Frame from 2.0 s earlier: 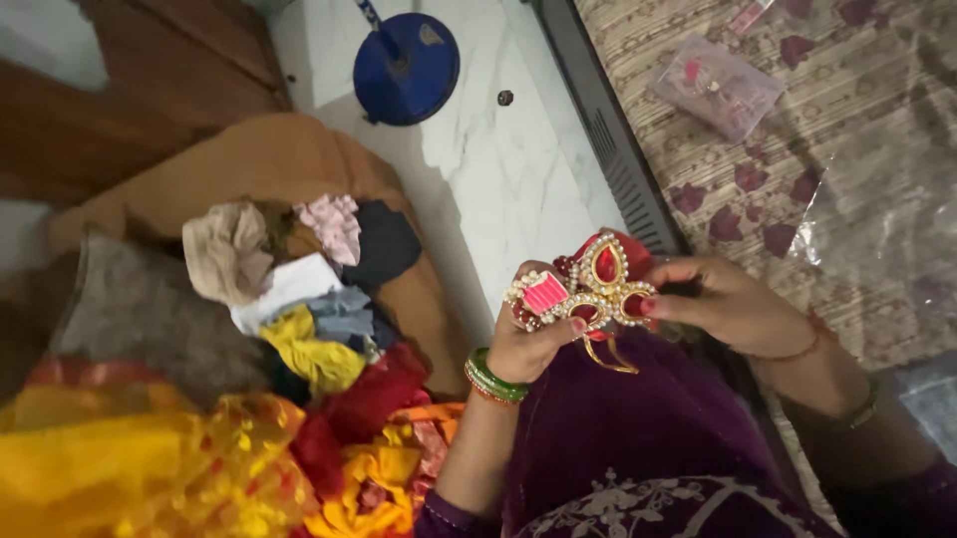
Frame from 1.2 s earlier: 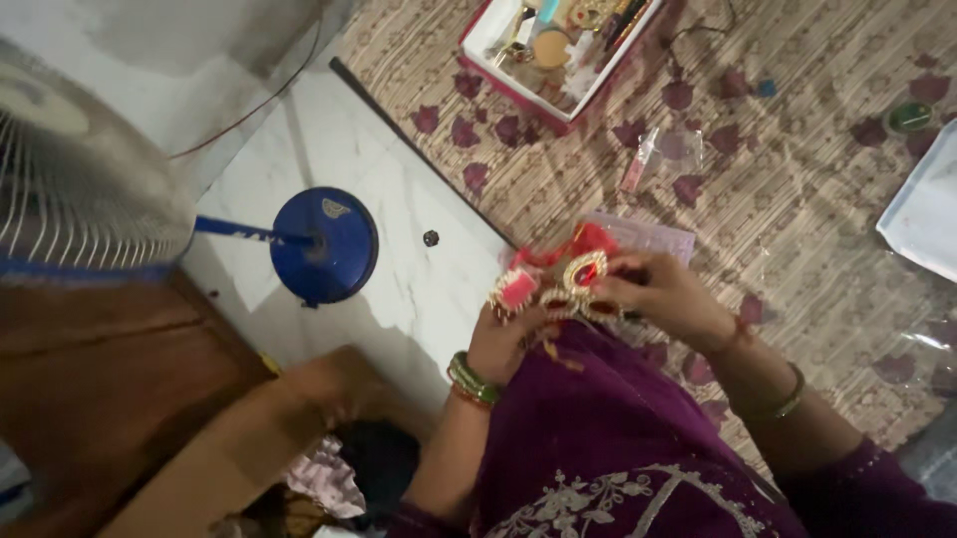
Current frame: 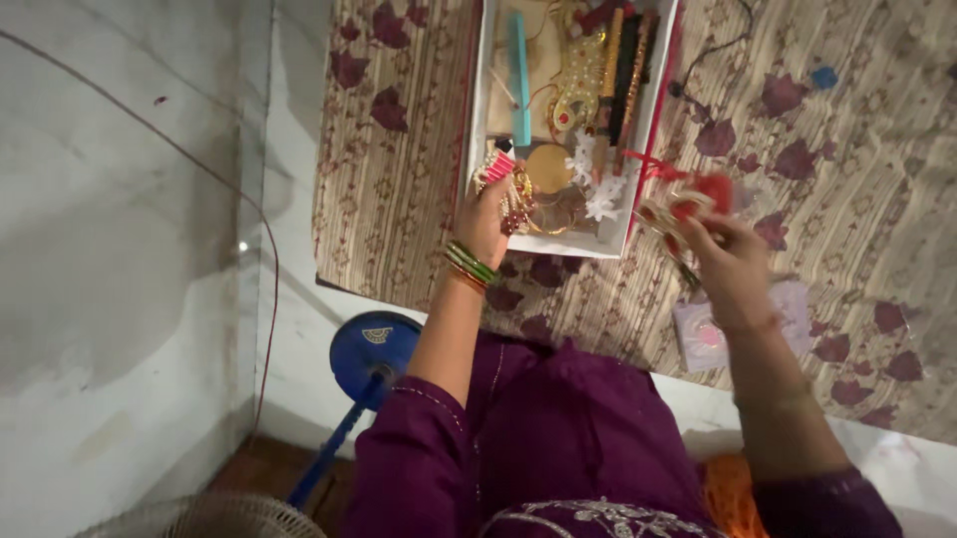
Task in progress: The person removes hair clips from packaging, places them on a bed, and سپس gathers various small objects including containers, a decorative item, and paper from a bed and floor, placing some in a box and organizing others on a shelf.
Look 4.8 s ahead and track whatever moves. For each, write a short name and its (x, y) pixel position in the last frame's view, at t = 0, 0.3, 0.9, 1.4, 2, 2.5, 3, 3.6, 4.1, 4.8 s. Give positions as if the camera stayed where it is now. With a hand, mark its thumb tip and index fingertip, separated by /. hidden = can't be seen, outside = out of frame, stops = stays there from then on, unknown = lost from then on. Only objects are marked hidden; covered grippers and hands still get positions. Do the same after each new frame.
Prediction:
red and gold pearl-edged ornament: (677, 221) (569, 102) (563, 64) stops
pink and gold beaded jewelry bunch: (505, 185) (489, 168) (500, 179) (514, 93) stops
leaf-shaped gold ornament with red back: (710, 193) (592, 75) (656, 64) (657, 88) (589, 141) (599, 87) stops
left hand: (502, 176)/(515, 163) (488, 162)/(504, 149) (508, 173)/(505, 167) (523, 109)/(510, 77) (521, 164)/(508, 118) (535, 243)/(515, 198) (516, 237)/(508, 205) (568, 240)/(567, 237) (664, 300)/(666, 302) (753, 363)/(755, 367)
right hand: (688, 220)/(685, 218) (582, 110)/(585, 116) (636, 90)/(639, 83) (662, 105)/(669, 78) (588, 175)/(588, 156) (592, 114)/(600, 117) (584, 171)/(560, 164) (582, 251)/(585, 238) (716, 357)/(712, 336) (863, 428)/(847, 408)

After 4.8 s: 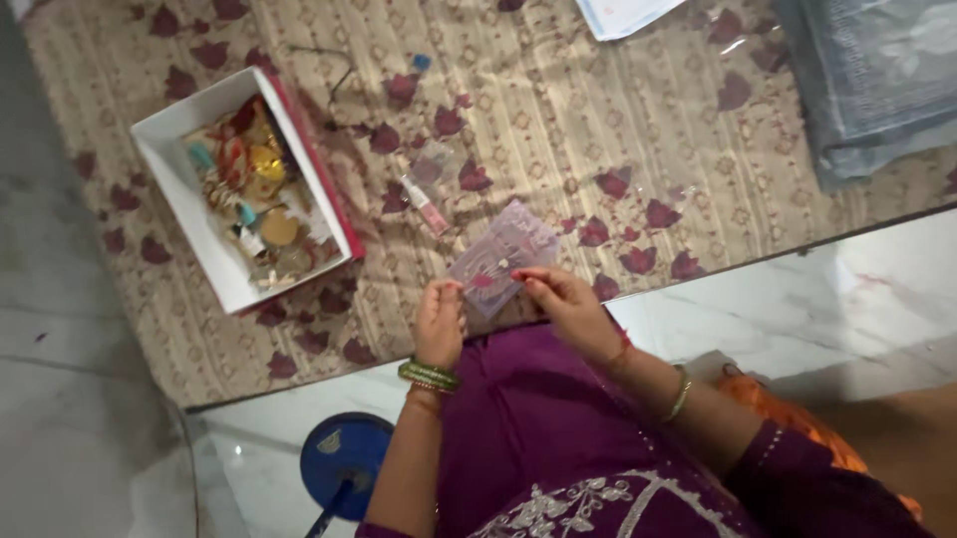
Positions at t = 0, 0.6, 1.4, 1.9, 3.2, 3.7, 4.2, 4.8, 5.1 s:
left hand: (449, 284)/(461, 286) (445, 314)/(454, 311) (397, 371)/(405, 370) (421, 362)/(431, 362) (927, 405)/(884, 398) outside outside outside (915, 21)/(899, 14)
right hand: (531, 285)/(515, 277) (476, 335)/(467, 325) (423, 369)/(420, 370) (435, 399)/(433, 385) outside/(937, 430) outside outside outside outside

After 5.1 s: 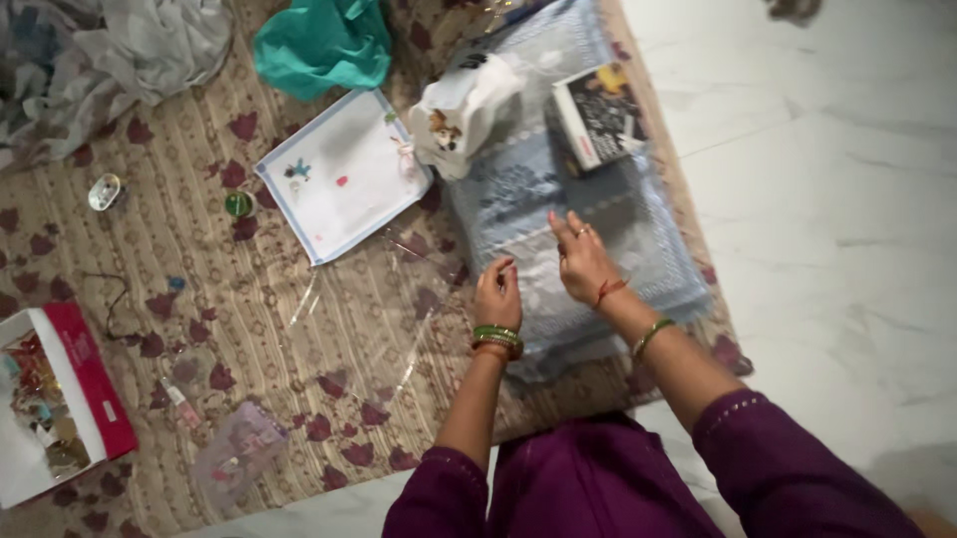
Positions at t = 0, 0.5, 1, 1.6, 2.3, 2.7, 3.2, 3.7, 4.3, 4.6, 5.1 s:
white card of black hair clips: (481, 78) (459, 84) (441, 144) (457, 357) outside outside outside outside outside outside outside
left hand: (513, 272)/(509, 261) (470, 117)/(436, 127) (441, 208)/(440, 202) (506, 386)/(494, 379) (535, 533)/(520, 508) outside outside outside outside outside outside
right hand: (561, 244)/(549, 212) (534, 218)/(520, 189) (531, 212)/(519, 183) (567, 342)/(559, 354) (577, 500)/(561, 482) outside outside outside outside outside outside

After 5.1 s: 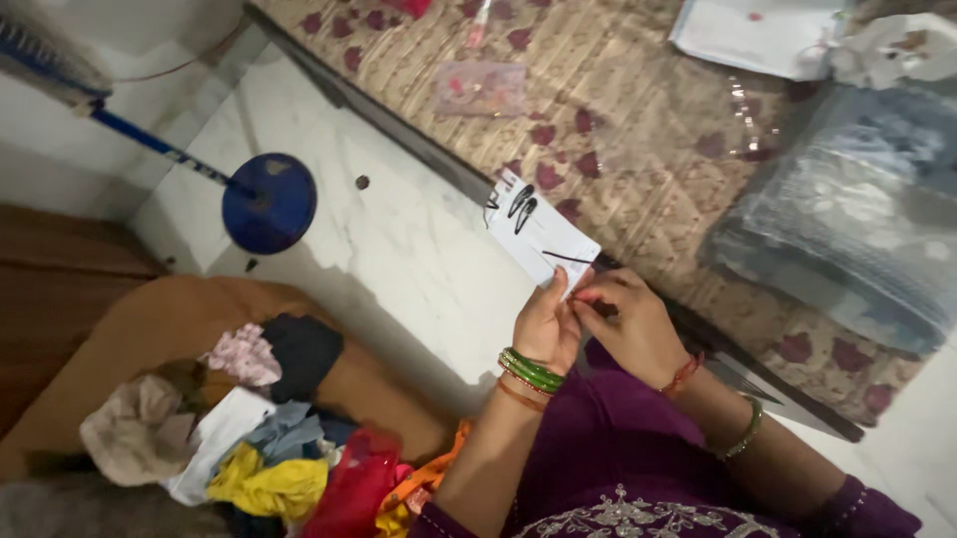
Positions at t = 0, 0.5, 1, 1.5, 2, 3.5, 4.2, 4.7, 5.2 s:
white card of black hair clips: (541, 235) (446, 254) (433, 153) (442, 41) outside outside outside outside outside
black bobby pin: (568, 259) (479, 263) (459, 155) (470, 44) (464, 2) outside (426, 9) (405, 24) (393, 1)
black bobby pin: hidden hidden (491, 171) (491, 52) (480, 14) outside (412, 4) (396, 22) outside
left hand: (555, 269)/(577, 262) (485, 282)/(494, 281) (465, 172)/(472, 176) (473, 60)/(478, 70) (467, 21)/(475, 27) outside (420, 25)/(427, 36) (397, 36)/(403, 34) (382, 15)/(385, 1)
right hand: (582, 309)/(582, 294) (534, 283)/(528, 270) (509, 184)/(516, 172) (505, 82)/(508, 65) (493, 44)/(495, 32) outside (425, 18)/(448, 16) (410, 21)/(413, 20) outside

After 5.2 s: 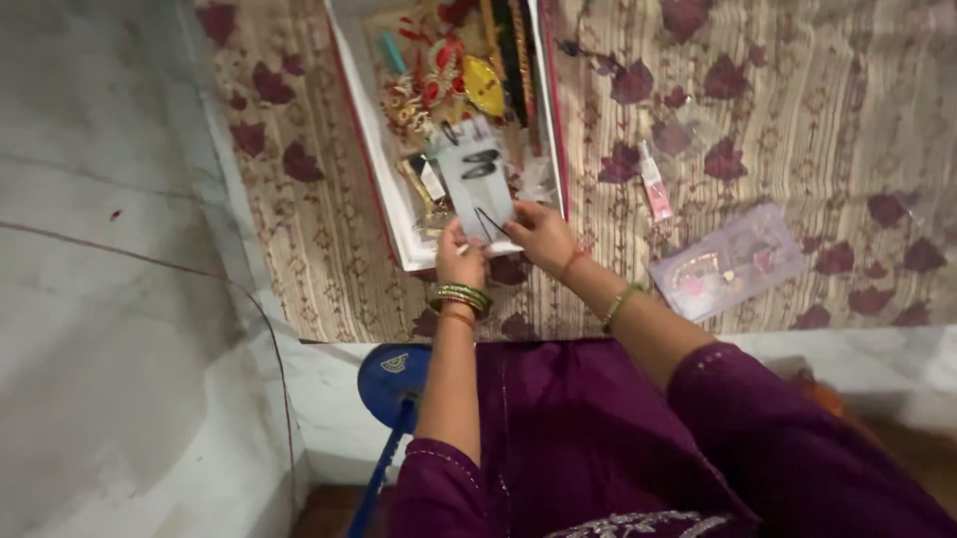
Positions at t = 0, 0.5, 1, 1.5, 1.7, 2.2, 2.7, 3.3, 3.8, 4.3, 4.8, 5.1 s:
black bobby pin: (493, 223) (491, 198) (491, 198) (491, 198) (491, 198) (491, 198) hidden hidden hidden hidden hidden hidden
black bobby pin: (483, 227) (483, 202) (483, 202) (483, 202) (483, 202) (483, 202) hidden hidden hidden hidden hidden hidden
small pink and white tube: (653, 182) (651, 175) (626, 225) (637, 268) (650, 262) (604, 289) (619, 244) (756, 188) (710, 169) (738, 180) stops
translucent lilac plastic case: (727, 263) (727, 263) (727, 263) (730, 266) (724, 265) (664, 274) (640, 242) stops
clear plastic sleeve: outside outside outside outside outside outside outside outside outside outside (879, 62) (905, 54)
left hand: (478, 237)/(458, 213) (610, 264)/(614, 220) (616, 267)/(600, 251) (640, 273)/(617, 265) (645, 274)/(631, 260) (599, 303)/(592, 294) (611, 263)/(599, 247) (730, 220)/(711, 176) (714, 209)/(698, 188) (702, 81)/(725, 11) (804, 183)/(782, 148) (797, 173)/(798, 161)
right hand: (508, 222)/(508, 207) (638, 207)/(653, 190) (626, 259)/(622, 250) (698, 295)/(715, 295) (689, 294)/(715, 297) (658, 303)/(674, 278) (692, 246)/(723, 228) (847, 225)/(860, 195) (874, 169)/(885, 143) outside (930, 238)/(925, 229) (939, 252)/(936, 247)

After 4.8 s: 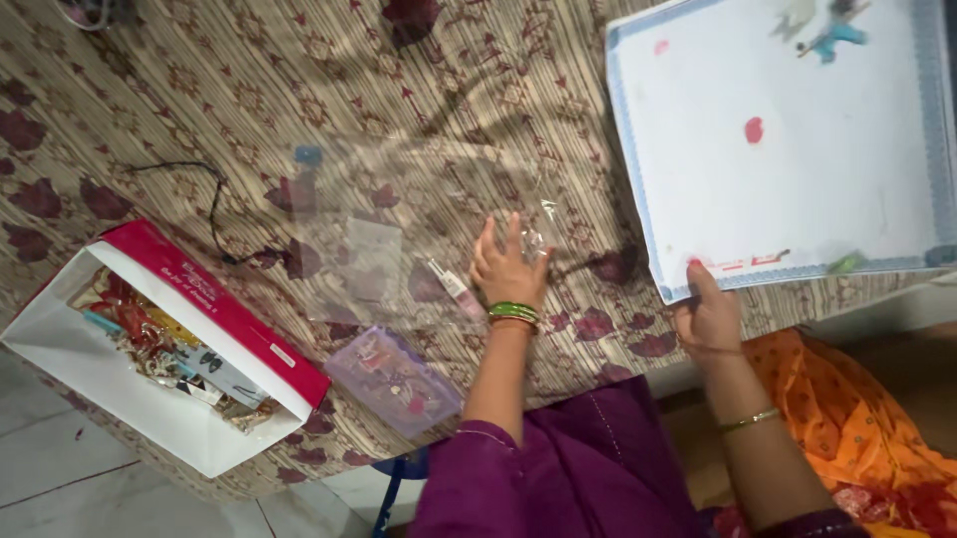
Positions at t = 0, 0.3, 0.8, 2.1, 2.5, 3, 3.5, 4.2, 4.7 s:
clear plastic sleeve: (419, 232) (417, 236) (420, 270) (423, 388) (406, 346) (411, 351) (418, 354) (412, 368) (401, 400)
white certificate with blue border: (778, 138) (778, 162) (706, 291) (634, 418) (650, 384) (657, 393) (599, 388) (606, 362) (594, 378)
left hand: (548, 247)/(514, 217) (529, 246)/(525, 234) (496, 250)/(493, 243) (489, 326)/(484, 310) (478, 329)/(472, 323) (494, 328)/(480, 324) (498, 325)/(492, 315) (500, 320)/(494, 315) (504, 329)/(509, 313)
right hand: (692, 265)/(695, 248) (684, 295)/(686, 286) (676, 395)/(671, 391) (671, 475)/(662, 470) (671, 446)/(666, 438) (655, 465)/(651, 454) (625, 454)/(624, 442) (635, 430)/(636, 427) (628, 432)/(622, 427)

